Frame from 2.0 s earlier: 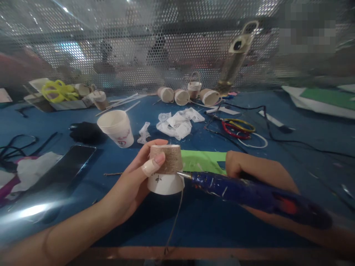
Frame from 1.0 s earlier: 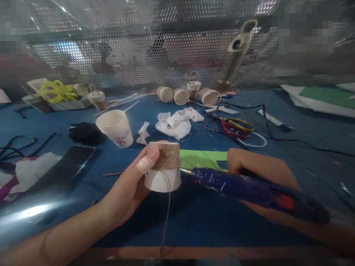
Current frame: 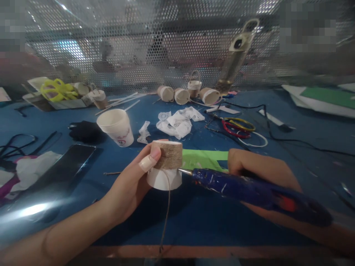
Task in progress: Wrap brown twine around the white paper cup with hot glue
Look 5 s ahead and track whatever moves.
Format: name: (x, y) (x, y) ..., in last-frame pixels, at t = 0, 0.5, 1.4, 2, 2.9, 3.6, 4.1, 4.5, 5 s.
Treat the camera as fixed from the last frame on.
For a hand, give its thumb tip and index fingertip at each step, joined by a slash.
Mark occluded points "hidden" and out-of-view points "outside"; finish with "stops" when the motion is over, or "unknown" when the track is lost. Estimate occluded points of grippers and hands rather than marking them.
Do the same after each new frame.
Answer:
white paper cup partly wrapped in twine: (165, 166) (163, 162) (161, 161) (167, 164) (174, 169) (177, 171) (174, 172) (175, 171) (172, 170)
blue hot glue gun: (254, 192) (237, 169) (196, 161) stops
brown twine strand: (168, 208) (162, 205) (165, 209) (188, 179) (194, 176) (212, 200) (206, 204) (207, 205) (195, 195)
left hand: (159, 146)/(172, 146) (157, 141)/(168, 141) (158, 144)/(162, 139) (170, 158)/(165, 139) (171, 159)/(173, 145) (171, 163)/(177, 146) (177, 162)/(179, 150) (176, 161)/(177, 147) (172, 158)/(175, 145)
right hand: (229, 182)/(248, 186) (223, 170)/(231, 167) outside/(206, 255) (195, 181)/(192, 182) (198, 174)/(200, 181) (199, 177)/(206, 186) (194, 178)/(202, 187) (199, 177)/(204, 188) (200, 168)/(199, 173)

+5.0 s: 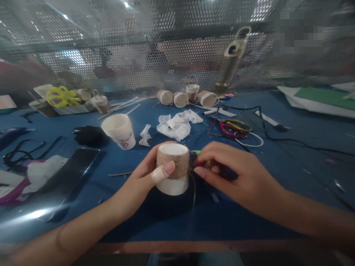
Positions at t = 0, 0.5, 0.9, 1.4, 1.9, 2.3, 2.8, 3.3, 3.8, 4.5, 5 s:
white paper cup partly wrapped in twine: (173, 169) (166, 168) (166, 167) (165, 164) (165, 167) (167, 169) (167, 170) (168, 169) (168, 168) stops
blue hot glue gun: (204, 177) (206, 175) (224, 161) (251, 163) (247, 183) (251, 188) stops
brown twine strand: (195, 192) (180, 203) (180, 203) (180, 204) (178, 204) (181, 205) (180, 205) stops
left hand: (172, 158)/(176, 147) (160, 146)/(176, 147) (161, 146)/(175, 150) (159, 145)/(174, 145) (166, 148)/(177, 149) (164, 149)/(177, 148) stops
right hand: (198, 167)/(198, 171) (226, 178)/(207, 170) (231, 168)/(220, 160) (219, 164)/(226, 164) (220, 179)/(235, 183) (223, 181)/(242, 187) (230, 181)/(245, 188) (229, 184)/(244, 189) (230, 184)/(246, 188) (230, 181)/(244, 184) (227, 180)/(243, 187)

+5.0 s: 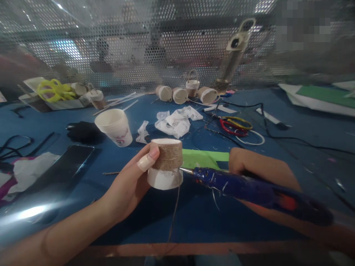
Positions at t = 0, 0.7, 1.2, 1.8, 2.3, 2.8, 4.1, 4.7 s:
white paper cup partly wrapped in twine: (166, 165) (166, 164) (165, 163) (165, 163) (162, 163) (161, 163) (176, 168) (178, 170)
blue hot glue gun: (255, 192) (254, 190) (254, 190) (253, 189) (212, 169) (202, 176) stops
brown twine strand: (176, 205) (175, 205) (174, 204) (170, 203) (169, 205) (170, 211) (211, 198) (212, 198)
left hand: (158, 145)/(170, 145) (156, 145)/(169, 144) (158, 143)/(168, 140) (154, 141)/(163, 141) (154, 140)/(165, 139) (153, 143)/(161, 140) (169, 151)/(173, 143) (171, 153)/(177, 144)
right hand: (228, 179)/(245, 188) (233, 179)/(250, 187) (232, 178)/(250, 187) (235, 179)/(249, 185) (217, 174)/(201, 150) (202, 248)/(208, 223) (198, 171)/(205, 180) (196, 172)/(208, 183)

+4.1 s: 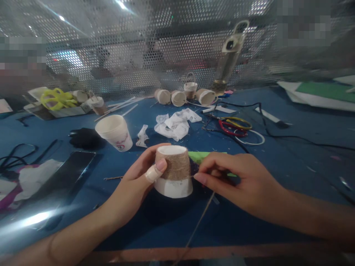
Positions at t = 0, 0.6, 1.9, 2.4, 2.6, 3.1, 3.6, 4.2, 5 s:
white paper cup partly wrapped in twine: (174, 172) (176, 174) (168, 171) (163, 168) (163, 168) (162, 167) (160, 164) (158, 162) (165, 163)
blue hot glue gun: (195, 168) (195, 168) (195, 168) (195, 168) (195, 168) (201, 179) (231, 149) (236, 168) (250, 174)
brown twine strand: (210, 201) (210, 201) (190, 205) (178, 210) (177, 211) (175, 211) (172, 208) (171, 203) (176, 205)
left hand: (166, 156)/(171, 147) (169, 157)/(174, 148) (165, 153)/(170, 146) (155, 146)/(170, 146) (156, 146)/(169, 146) (154, 147)/(168, 147) (153, 144)/(164, 146) (148, 144)/(160, 144) (158, 142)/(168, 142)
right hand: (195, 174)/(203, 183) (194, 175)/(207, 186) (204, 170)/(198, 172) (220, 163)/(212, 169) (218, 164)/(211, 169) (219, 178)/(202, 170) (222, 154)/(220, 149) (213, 171)/(225, 174) (226, 177)/(239, 176)

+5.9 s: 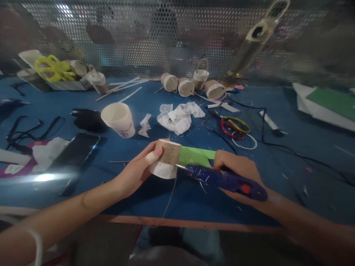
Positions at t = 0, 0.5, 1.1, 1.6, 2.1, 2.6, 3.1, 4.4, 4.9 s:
blue hot glue gun: (226, 181) (231, 181) (231, 182) (232, 182) (231, 184) (231, 184) (231, 183) (201, 167) (193, 155)
brown twine strand: (172, 191) (170, 192) (169, 195) (170, 193) (173, 192) (170, 194) (168, 193) (163, 191) (182, 182)
left hand: (164, 143)/(172, 141) (163, 144)/(172, 140) (161, 145)/(171, 140) (162, 145)/(171, 140) (163, 146)/(170, 140) (164, 146)/(173, 141) (164, 143)/(171, 138) (154, 140)/(163, 134) (159, 144)/(163, 132)
right hand: (214, 173)/(222, 177) (217, 175)/(224, 177) (214, 174)/(224, 180) (215, 175)/(224, 179) (219, 176)/(227, 179) (220, 177)/(227, 179) (222, 178)/(229, 180) (201, 204)/(193, 155) (194, 221)/(195, 193)

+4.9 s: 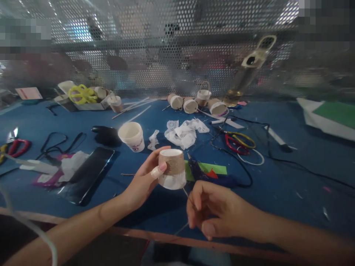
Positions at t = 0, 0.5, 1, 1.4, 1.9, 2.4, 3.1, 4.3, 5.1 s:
white paper cup partly wrapped in twine: (172, 169) (176, 172) (178, 176) (181, 180) (183, 180) (185, 181) (178, 170) (171, 165) (176, 170)
blue hot glue gun: (206, 178) (206, 178) (206, 178) (206, 178) (206, 178) (206, 178) (208, 181) (230, 181) (233, 189)
brown twine strand: (188, 197) (193, 184) (196, 185) (203, 203) (203, 203) (205, 205) (190, 196) (175, 198) (182, 200)
left hand: (167, 160)/(170, 149) (174, 166)/(174, 153) (174, 168)/(176, 156) (177, 169)/(181, 159) (178, 169)/(182, 160) (180, 169)/(185, 160) (177, 154)/(181, 154) (167, 149)/(177, 151) (174, 154)/(178, 153)
right hand: (200, 233)/(200, 208) (196, 186)/(196, 189) (197, 184)/(199, 190) (197, 184)/(201, 190) (199, 184)/(203, 192) (199, 184)/(204, 193) (221, 179)/(208, 169) (212, 183)/(219, 184) (215, 187)/(229, 190)

